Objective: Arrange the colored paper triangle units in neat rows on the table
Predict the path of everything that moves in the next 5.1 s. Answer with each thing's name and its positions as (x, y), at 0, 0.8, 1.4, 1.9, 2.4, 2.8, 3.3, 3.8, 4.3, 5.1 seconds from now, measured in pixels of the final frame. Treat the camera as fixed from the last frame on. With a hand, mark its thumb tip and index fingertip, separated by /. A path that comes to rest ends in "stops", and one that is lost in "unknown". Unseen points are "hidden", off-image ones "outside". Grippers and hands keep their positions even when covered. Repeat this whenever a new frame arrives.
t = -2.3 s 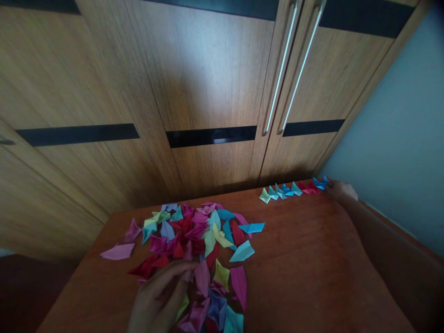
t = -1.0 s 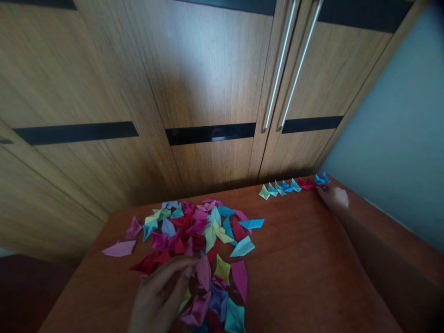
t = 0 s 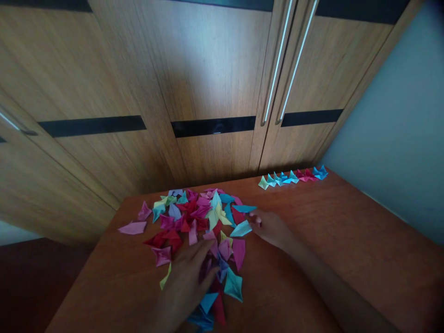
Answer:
light green paper boat: (212, 217) (220, 218) (228, 219) (234, 221) (238, 214) (269, 193) (272, 193) stops
left hand: (213, 267)/(216, 240) (218, 222)/(224, 212) (222, 211)/(225, 214) (228, 222)/(228, 215) (219, 225)/(222, 217) (204, 240)/(209, 234) (200, 240)/(204, 234) (199, 239)/(204, 235) (182, 233)/(185, 226) (161, 238)/(165, 227)
right hand: (253, 224)/(251, 222) (244, 226)/(240, 230) (238, 232)/(234, 215) (245, 225)/(240, 222) (253, 217)/(249, 217) (277, 200)/(276, 198) (279, 199)/(280, 198) (280, 195)/(282, 196) (280, 196)/(283, 196) (258, 213)/(256, 217)

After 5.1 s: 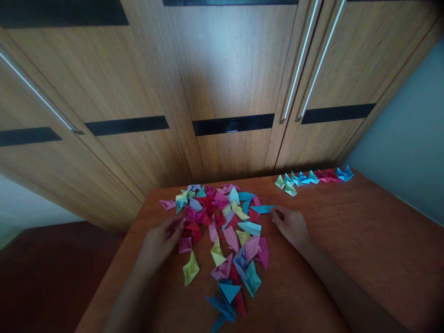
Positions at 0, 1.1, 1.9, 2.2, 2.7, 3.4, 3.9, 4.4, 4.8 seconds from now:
red paper boat: hidden hidden (238, 235) (241, 232) (240, 230) (265, 200) (302, 190) (299, 188) (298, 187)
left hand: (183, 227)/(185, 218) (215, 226)/(221, 226) (224, 231)/(228, 231) (233, 239)/(236, 229) (230, 233)/(232, 230) (222, 231)/(224, 226) (212, 229)/(214, 224) stops
right hand: (273, 211)/(271, 215) (234, 257)/(229, 240) (247, 241)/(240, 229) (250, 236)/(245, 229) (253, 235)/(245, 230) (283, 208)/(279, 205) (311, 195)/(313, 192) (306, 193)/(309, 190) (304, 191)/(306, 187)

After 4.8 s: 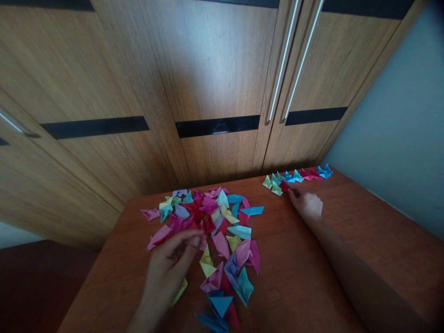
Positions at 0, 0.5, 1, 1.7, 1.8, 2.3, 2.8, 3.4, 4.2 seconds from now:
yellow paper boat: (181, 290) (181, 290) (184, 288) (188, 279) (191, 270) (236, 244) (237, 245) (303, 181) (294, 187)
left hand: (199, 240)/(201, 234) (169, 270)/(167, 245) (185, 295)/(183, 264) (174, 282)/(179, 275) (178, 271)/(182, 266) (224, 245)/(226, 249) (223, 248)/(227, 250) (201, 243)/(203, 240) (195, 243)/(196, 239)
right hand: (291, 191)/(292, 187) (282, 204)/(279, 202) (258, 229)/(254, 233) (258, 229)/(254, 233) (259, 228)/(254, 231) (253, 249)/(247, 239) (254, 244)/(249, 245) (312, 188)/(312, 188) (301, 191)/(303, 190)

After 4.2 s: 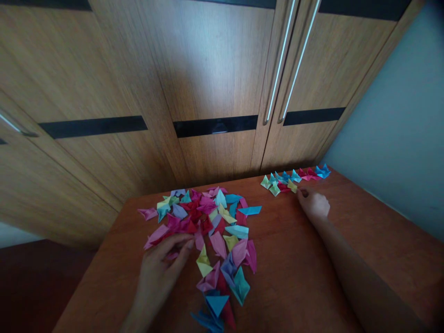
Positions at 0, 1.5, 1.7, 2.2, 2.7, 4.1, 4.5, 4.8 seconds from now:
yellow paper boat: (204, 263) (204, 263) (204, 263) (204, 263) (201, 264) (218, 249) (228, 238) (298, 180)
left hand: (192, 243)/(193, 239) (192, 243)/(195, 240) (191, 242)/(194, 240) (204, 258)/(206, 241) (198, 259)/(211, 250) (201, 258)/(208, 257) (200, 255)/(205, 248) (198, 252)/(204, 244)
right hand: (299, 191)/(301, 190) (280, 195)/(279, 190) (281, 194)/(280, 189) (254, 232)/(248, 224) (243, 239)/(233, 235) (236, 250)/(229, 251) (246, 236)/(239, 234) (308, 189)/(307, 188)

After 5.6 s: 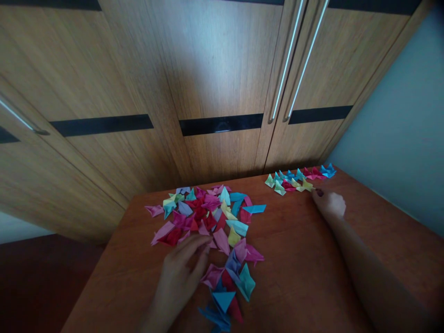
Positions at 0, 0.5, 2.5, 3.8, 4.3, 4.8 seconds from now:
red paper boat: hidden hidden (212, 228) (213, 226) (212, 236) (228, 243)
flat blue folded paper: (255, 209) (255, 209) (246, 222) (247, 225) (249, 228) (241, 222)
right hand: (313, 191)/(316, 190) (313, 191)/(315, 191) (246, 224)/(244, 219) (249, 225)/(244, 223) (246, 229)/(240, 223) (238, 246)/(231, 242)

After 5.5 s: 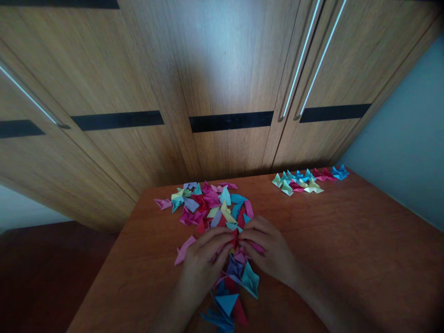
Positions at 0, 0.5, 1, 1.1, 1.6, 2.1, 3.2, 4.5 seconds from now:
red paper boat: (235, 240) (233, 237) (234, 234) (234, 233) (282, 188) (329, 184) (322, 190) (323, 183)
left hand: (231, 244)/(238, 239) (224, 239)/(230, 237) (224, 236)/(227, 233) (224, 237)/(226, 231) (219, 234)/(222, 228) (216, 233)/(218, 229) stops
right hand: (243, 243)/(237, 243) (245, 239)/(240, 239) (248, 236)/(243, 236) (248, 237)/(242, 235) (296, 196)/(292, 192) (336, 189)/(341, 189) (315, 188)/(316, 184) (303, 191)/(302, 189)

